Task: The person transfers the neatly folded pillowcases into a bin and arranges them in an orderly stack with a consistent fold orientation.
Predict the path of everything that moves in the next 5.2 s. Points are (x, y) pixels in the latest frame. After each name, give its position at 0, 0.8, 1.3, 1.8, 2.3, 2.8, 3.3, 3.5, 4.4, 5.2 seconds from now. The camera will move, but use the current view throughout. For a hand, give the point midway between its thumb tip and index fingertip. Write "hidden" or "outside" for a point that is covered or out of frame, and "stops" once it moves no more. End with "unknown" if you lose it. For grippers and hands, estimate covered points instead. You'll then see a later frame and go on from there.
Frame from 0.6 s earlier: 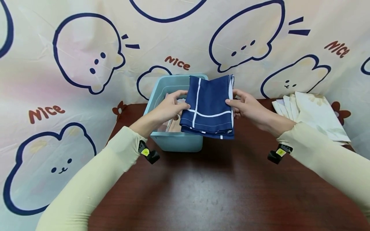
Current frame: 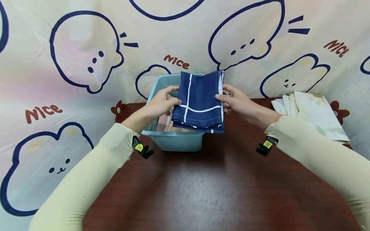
navy pillowcase with white stripes: (199, 103) (190, 98) (187, 97) (183, 99) (180, 101) (180, 103) (181, 105) (180, 106) (180, 110) (181, 117)
left hand: (178, 93) (169, 89) (167, 89) (164, 90) (163, 92) (163, 95) (164, 98) (165, 99) (165, 104) (166, 104)
right hand: (211, 91) (201, 87) (196, 88) (191, 90) (187, 91) (187, 93) (186, 96) (184, 97) (179, 103) (179, 100)

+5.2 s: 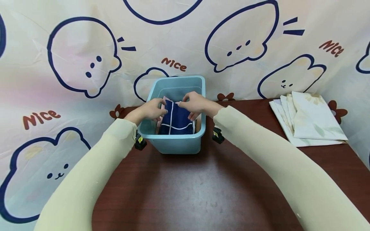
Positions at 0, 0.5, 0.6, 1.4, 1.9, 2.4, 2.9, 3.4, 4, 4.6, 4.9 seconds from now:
left hand: (163, 107) (166, 104) (166, 103) (171, 104) (173, 106) (179, 108) (187, 113) (194, 118) (201, 120) (211, 124) (219, 127)
right hand: (177, 102) (182, 97) (184, 96) (194, 103) (198, 110) (207, 116) (219, 120) (227, 122) (234, 126) (240, 127) (245, 127)

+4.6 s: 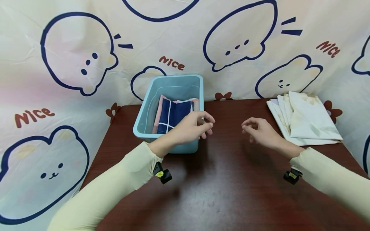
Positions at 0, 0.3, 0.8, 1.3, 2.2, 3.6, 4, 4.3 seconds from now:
white floral pillowcase: (305, 118) (305, 118) (305, 118) (305, 118) (305, 118) (306, 119) (302, 122) (293, 128)
left hand: (209, 124) (217, 127) (226, 135) (229, 143) (228, 146) (232, 148) stops
right hand: (238, 126) (243, 126) (247, 127) (252, 128) (271, 124) (292, 131) (292, 131) (280, 139)

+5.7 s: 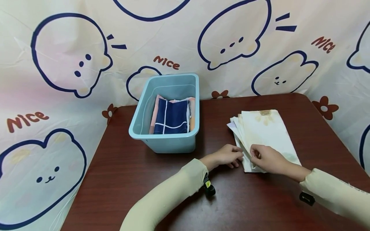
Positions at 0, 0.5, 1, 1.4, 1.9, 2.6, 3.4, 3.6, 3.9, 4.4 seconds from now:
white floral pillowcase: (266, 141) (265, 141) (265, 141) (265, 141) (266, 143) (267, 147) stops
left hand: (240, 152) (238, 152) (236, 144) (233, 141) (240, 147) (245, 151) (243, 149) stops
right hand: (250, 158) (244, 160) (255, 148) (274, 133) (278, 136) (279, 140) (278, 143) stops

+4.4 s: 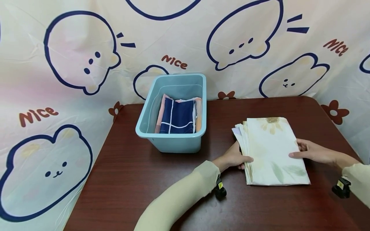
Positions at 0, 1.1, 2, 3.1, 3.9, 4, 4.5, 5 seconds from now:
white floral pillowcase: (272, 151) (271, 150) (270, 151) (268, 148) (267, 145) (265, 143) (264, 139) (262, 135)
left hand: (248, 150) (245, 148) (244, 146) (242, 141) (240, 139) (238, 138) (235, 134) (233, 129)
right hand: (284, 147) (284, 149) (281, 145) (280, 140) (278, 137) (277, 136) (276, 131) (275, 126)

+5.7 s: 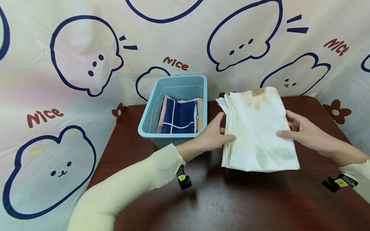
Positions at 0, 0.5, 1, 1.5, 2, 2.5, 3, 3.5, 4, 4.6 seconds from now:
white floral pillowcase: (258, 130) (254, 126) (246, 121) (235, 116) (225, 112) (217, 110) (210, 109) (200, 105) (192, 104) (183, 102)
left hand: (229, 124) (226, 120) (217, 114) (207, 109) (196, 103) (189, 100) (182, 100) (173, 97) (166, 95) (160, 93)
right hand: (271, 120) (268, 117) (261, 113) (253, 107) (243, 103) (235, 101) (229, 99) (218, 97) (210, 95) (200, 93)

